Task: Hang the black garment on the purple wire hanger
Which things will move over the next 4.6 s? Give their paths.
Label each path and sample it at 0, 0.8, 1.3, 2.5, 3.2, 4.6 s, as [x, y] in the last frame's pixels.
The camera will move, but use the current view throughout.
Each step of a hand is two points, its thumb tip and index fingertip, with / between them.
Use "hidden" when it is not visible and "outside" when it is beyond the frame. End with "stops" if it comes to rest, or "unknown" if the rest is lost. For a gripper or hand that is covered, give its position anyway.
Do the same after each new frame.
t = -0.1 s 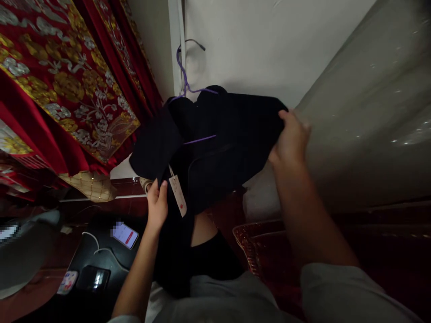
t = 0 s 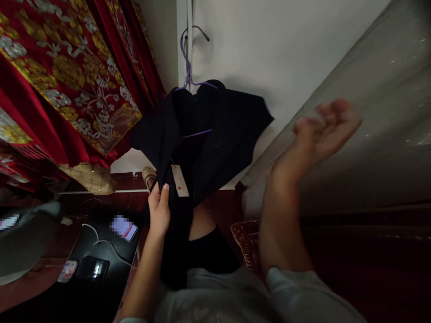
black garment: [192, 148] [176, 155] [177, 150] [177, 154] [170, 163] [187, 199]
left hand: [167, 184]/[171, 178] [188, 188]/[188, 189] [190, 187]/[190, 188] [185, 190]/[189, 185] [108, 114]/[131, 125] unknown
right hand: [288, 129]/[304, 115] [192, 196]/[194, 206] [194, 194]/[197, 203] [189, 75]/[181, 98] [183, 141]/[187, 151] [210, 153]/[206, 158]

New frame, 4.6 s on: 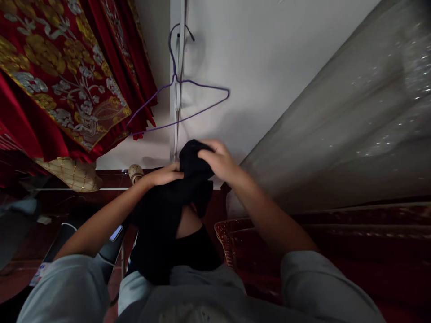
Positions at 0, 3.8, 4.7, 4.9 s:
black garment: [172, 197] [162, 192] [161, 164] [164, 144]
purple wire hanger: [176, 94] [117, 125] [203, 87] [201, 53]
right hand: [196, 153]/[192, 158] [212, 142]/[189, 133] [214, 143]/[228, 117] [220, 116]/[238, 85]

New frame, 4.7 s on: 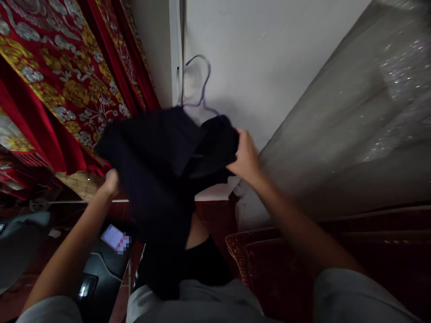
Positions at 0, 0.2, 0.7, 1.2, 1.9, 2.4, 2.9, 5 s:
black garment: [167, 175] [170, 156] [176, 176] [167, 170] [176, 184] [176, 178] [157, 186] [180, 179]
purple wire hanger: [201, 108] [198, 81] [189, 107] stops
left hand: [128, 154]/[142, 165] [137, 164]/[144, 161] [155, 193]/[149, 187] [178, 223]/[173, 209] [188, 254]/[175, 228] unknown
right hand: [216, 154]/[227, 130] [219, 130]/[234, 103] [235, 143]/[246, 112] [182, 181]/[181, 187] [196, 181]/[192, 189] [208, 185]/[214, 169] [191, 190]/[191, 191] [195, 159]/[197, 164]

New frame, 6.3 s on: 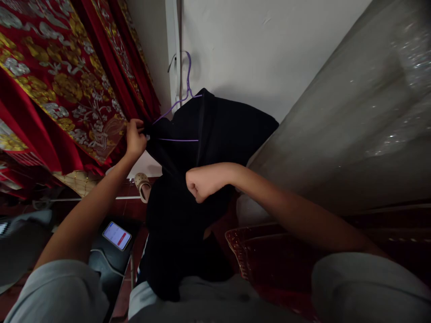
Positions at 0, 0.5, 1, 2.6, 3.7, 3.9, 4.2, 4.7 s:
black garment: [192, 166] [188, 176] [179, 200] [170, 194] [185, 173] [189, 173] [200, 159] [182, 167]
left hand: [142, 136]/[143, 126] [146, 140]/[145, 146] [175, 156]/[175, 158] [142, 170]/[134, 174] [142, 113]/[149, 108] [143, 115]/[149, 112] [156, 109]/[155, 110] [169, 106]/[173, 97]
right hand: [199, 201]/[202, 199] [172, 171]/[176, 171] [201, 153]/[203, 154] [201, 138]/[198, 132] [239, 119]/[239, 126] [242, 112]/[232, 126] unknown

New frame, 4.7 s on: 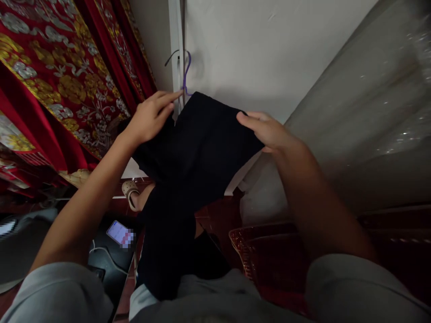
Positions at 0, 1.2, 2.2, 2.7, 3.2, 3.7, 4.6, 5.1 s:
black garment: [185, 166] [174, 180] [190, 163] [186, 164] [183, 159] [181, 159] [180, 156] [184, 171]
purple wire hanger: [185, 90] [151, 116] [183, 108] stops
left hand: [172, 105]/[177, 96] [141, 119]/[131, 101] [193, 182]/[191, 182] [189, 193]/[176, 183] [189, 194]/[188, 188] [183, 193]/[183, 193] [201, 199]/[202, 200] [200, 108]/[194, 111]
right hand: [234, 114]/[227, 121] [241, 98]/[223, 113] unknown

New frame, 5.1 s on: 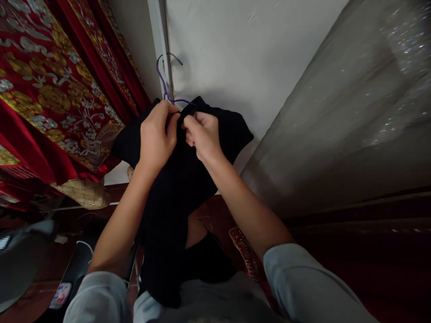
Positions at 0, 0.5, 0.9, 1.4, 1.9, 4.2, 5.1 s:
black garment: [175, 175] [172, 180] [182, 185] [181, 187] [180, 205] [175, 170] [157, 230]
purple wire hanger: [167, 97] [167, 97] [167, 97] [167, 97] [167, 97] [167, 97] [154, 160]
left hand: [185, 112]/[180, 115] [119, 153]/[125, 159] [160, 173]/[158, 174] [187, 182]/[204, 176] [165, 181]/[169, 181] [138, 122]/[140, 122] [179, 153]/[166, 159]
right hand: [178, 119]/[186, 129] [181, 177]/[184, 182] [204, 183]/[207, 188] [191, 185]/[194, 174] [207, 176]/[197, 174] [248, 108]/[217, 114] [176, 168]/[172, 136]

